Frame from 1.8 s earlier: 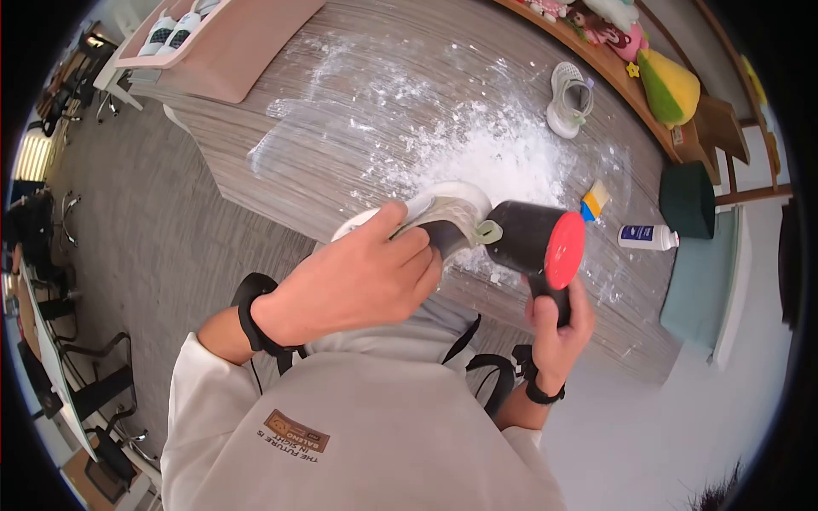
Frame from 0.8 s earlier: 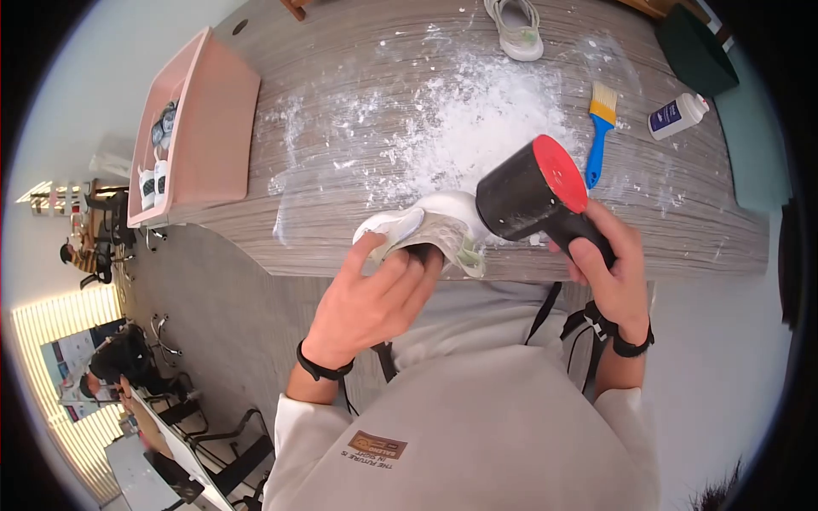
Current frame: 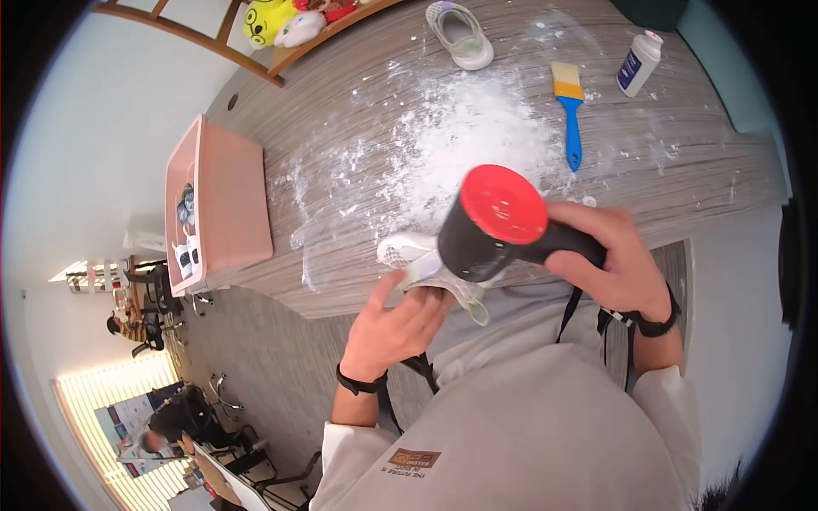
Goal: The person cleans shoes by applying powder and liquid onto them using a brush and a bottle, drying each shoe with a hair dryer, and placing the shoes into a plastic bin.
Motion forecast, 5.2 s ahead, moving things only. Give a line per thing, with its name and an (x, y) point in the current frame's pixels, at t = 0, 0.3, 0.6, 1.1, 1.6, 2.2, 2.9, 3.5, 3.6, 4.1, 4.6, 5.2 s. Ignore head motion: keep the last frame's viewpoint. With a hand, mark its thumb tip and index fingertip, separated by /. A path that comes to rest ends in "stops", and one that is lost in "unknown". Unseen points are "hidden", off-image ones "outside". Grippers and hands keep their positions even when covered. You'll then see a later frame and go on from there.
white and pale green mesh shoe: (424, 266) (437, 275) (449, 287) (407, 275) (399, 253) (411, 239) (414, 248) (440, 247) (446, 247) (438, 243) (427, 240) (439, 271)
black and red hair dryer: (498, 226) (515, 223) (486, 223) (487, 238) (502, 228) (482, 240) (476, 232) (468, 215) (466, 199) (487, 226) (501, 213) (470, 166)
left hand: (425, 303)/(443, 286) (422, 309)/(436, 296) (424, 313)/(433, 311) (408, 300)/(416, 296) (421, 301)/(409, 288) (442, 295)/(435, 275) (422, 275)/(409, 256) (418, 253)/(425, 226) (420, 255)/(429, 228) (415, 251)/(427, 221) (403, 254)/(413, 223) (422, 287)/(431, 263)
right hand: (549, 258)/(533, 210) (564, 250)/(545, 216) (544, 249)/(520, 214) (544, 277)/(521, 218) (540, 278)/(529, 214) (515, 280)/(509, 212) (506, 264)/(496, 215) (499, 248)/(486, 199) (500, 242)/(489, 191) (518, 266)/(500, 221) (533, 256)/(522, 209) (507, 188)/(496, 164)

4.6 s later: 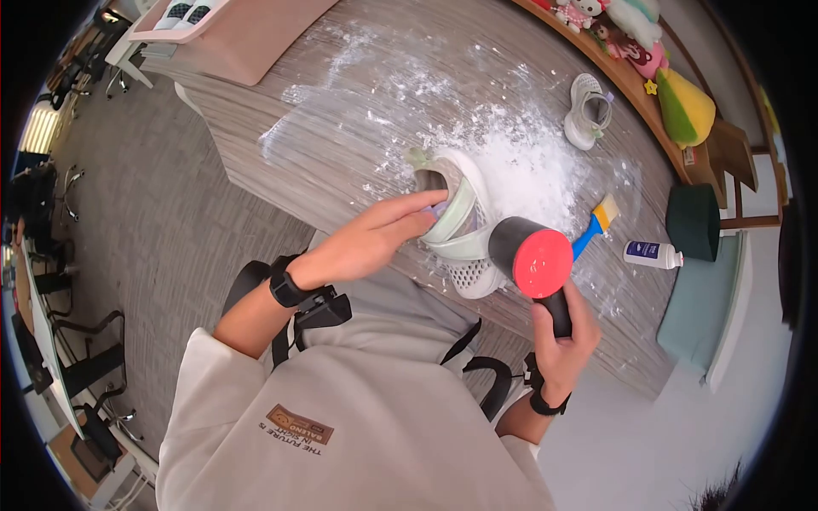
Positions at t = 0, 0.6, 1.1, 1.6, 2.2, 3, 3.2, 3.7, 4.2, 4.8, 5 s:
white and pale green mesh shoe: (458, 224) (452, 262) (416, 275) (385, 251) (411, 259) (409, 225) (416, 229) (379, 244) (408, 240) (429, 214) (474, 137)
black and red hair dryer: (532, 261) (543, 210) (528, 221) (496, 259) (531, 273) (547, 255) (518, 257) (475, 178) (475, 223) (527, 282) (589, 309)
left hand: (432, 217)/(449, 196) (436, 264)/(450, 247) (395, 287)/(406, 271) (355, 253)/(391, 237) (408, 285)/(422, 268) (409, 280)/(422, 269) (405, 279)/(410, 269) (366, 281)/(382, 274) (366, 280)/(382, 270) (387, 271)/(401, 259) (447, 199)/(444, 177)
right hand: (526, 309)/(551, 275) (560, 255)/(553, 226) (555, 263)/(537, 236) (531, 288)/(505, 263) (541, 320)/(553, 279) (555, 305)/(563, 266) (535, 301)/(540, 267) (491, 236)/(499, 196) (492, 278)/(506, 232) (542, 320)/(540, 290) (589, 340)/(576, 324)

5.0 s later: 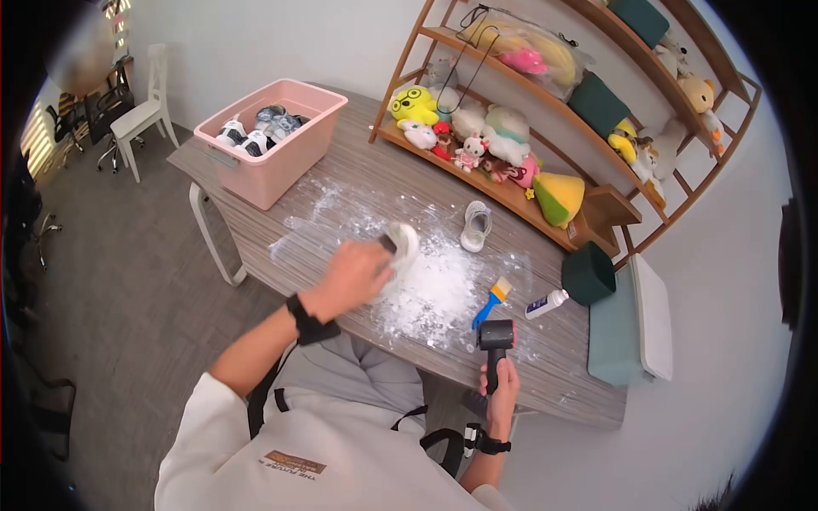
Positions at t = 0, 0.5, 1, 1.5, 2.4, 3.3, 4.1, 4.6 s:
white and pale green mesh shoe: (400, 248) (389, 206) (400, 189) (386, 197) stops
white and pale green mesh shoe: (476, 226) (476, 226) (476, 226) (478, 224) (422, 308) (427, 300) (425, 307) (422, 305)
black and red hair dryer: (496, 340) (524, 340) (514, 340) (515, 342) (477, 324) (469, 277) (487, 295) (425, 319)
left hand: (388, 272)/(385, 263) (387, 211)/(378, 205) (408, 191)/(396, 189) (484, 241)/(478, 233) (400, 305)/(402, 301) (400, 307)/(403, 299) (396, 304)/(400, 297) (392, 304)/(394, 297)
right hand: (503, 359)/(492, 355) (523, 358)/(519, 351) (512, 359)/(517, 349) (512, 361)/(520, 351) (476, 347)/(488, 335) (484, 289)/(486, 281) (489, 317)/(495, 310) (435, 343)/(450, 323)

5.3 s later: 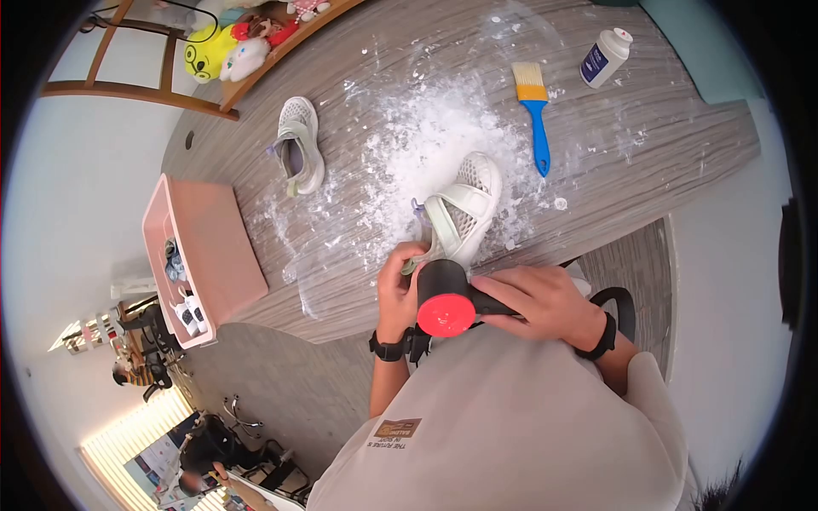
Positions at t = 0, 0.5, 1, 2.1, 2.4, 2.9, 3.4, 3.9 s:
white and pale green mesh shoe: (458, 215) (458, 222) (453, 218) (427, 205) (416, 210) (410, 211) (420, 236) (428, 225)
black and red hair dryer: (447, 299) (525, 184) (501, 250) (467, 294) (496, 277) (496, 213) (483, 182) (492, 180)
left hand: (425, 261)/(422, 252) (429, 263)/(424, 253) (428, 266)/(425, 254) (431, 269)/(426, 254) (440, 271)/(428, 256) (429, 266)/(424, 254) (409, 284)/(407, 271) (421, 259)/(410, 226)
right hand: (490, 312)/(483, 271) (541, 229)/(550, 188) (516, 279)/(518, 245) (503, 305)/(487, 281) (521, 292)/(513, 262) (515, 254)/(513, 224) (510, 217)/(507, 191) (519, 211)/(513, 191)

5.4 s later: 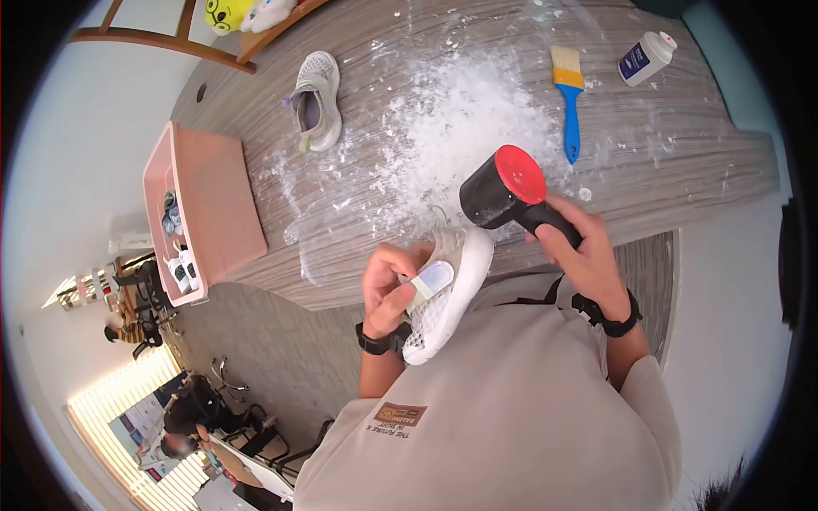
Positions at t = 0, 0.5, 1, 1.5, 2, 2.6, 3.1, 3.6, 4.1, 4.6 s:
white and pale green mesh shoe: (446, 289) (434, 233) (466, 254) (476, 234) (446, 240) (462, 243) (469, 256) (468, 241) (469, 241) (456, 245)
black and red hair dryer: (506, 192) (498, 234) (524, 197) (540, 189) (495, 259) (518, 240) (492, 219) (530, 253) (520, 205) (557, 221)
left hand: (409, 290)/(408, 273) (440, 268)/(448, 261) (482, 296)/(498, 291) (459, 271)/(480, 263) (424, 237)/(416, 206) (442, 252)/(438, 221) (444, 249)/(433, 209) (442, 249)/(437, 212) (453, 251)/(450, 211) (445, 250)/(452, 229)
right hand: (537, 231)/(531, 199) (535, 264)/(532, 224) (555, 231)/(552, 196) (569, 228)/(567, 193) (527, 285)/(524, 240) (552, 266)/(546, 225) (529, 258)/(521, 213) (566, 282)/(558, 237) (555, 244)/(552, 201) (583, 258)/(583, 219)

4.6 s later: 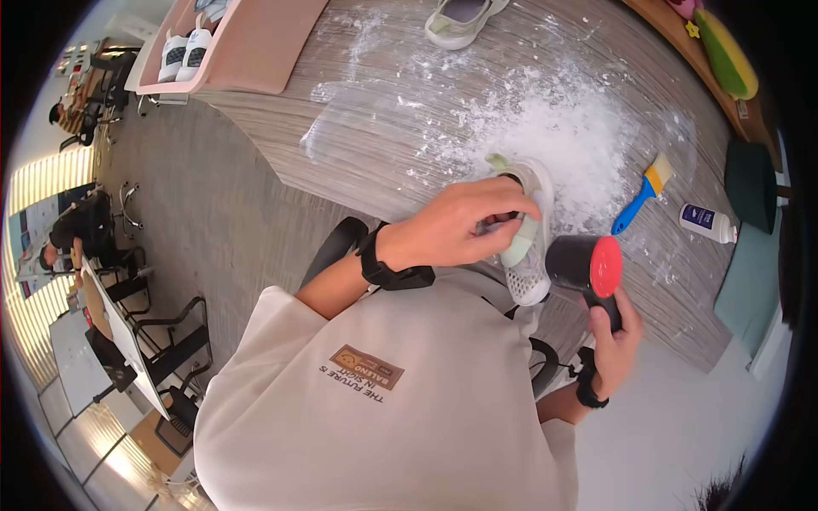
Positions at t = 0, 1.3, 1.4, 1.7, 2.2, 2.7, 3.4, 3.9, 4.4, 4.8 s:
white and pale green mesh shoe: (524, 230) (526, 190) (524, 194) (510, 202) (505, 201) (516, 198) (540, 214) (522, 230) (525, 217) (525, 216)
black and red hair dryer: (587, 268) (597, 233) (587, 232) (575, 218) (569, 219) (563, 276) (534, 326) (583, 255) (585, 237) (599, 211)
left hand: (510, 226)/(532, 215) (501, 243)/(515, 242) (500, 251)/(513, 250) (490, 273)/(504, 255) (487, 273)/(504, 253) (490, 272)/(515, 251) (502, 262)/(514, 245) (475, 275)/(492, 260) (472, 267)/(484, 253) (486, 276)/(481, 253)
right hand: (590, 310)/(603, 283) (605, 277)/(601, 250) (594, 274)/(596, 247) (583, 258)/(587, 231) (572, 267)/(584, 236) (565, 316)/(586, 282) (546, 349)/(568, 324) (575, 298)/(595, 271) (585, 277)/(599, 253) (599, 255)/(610, 232)

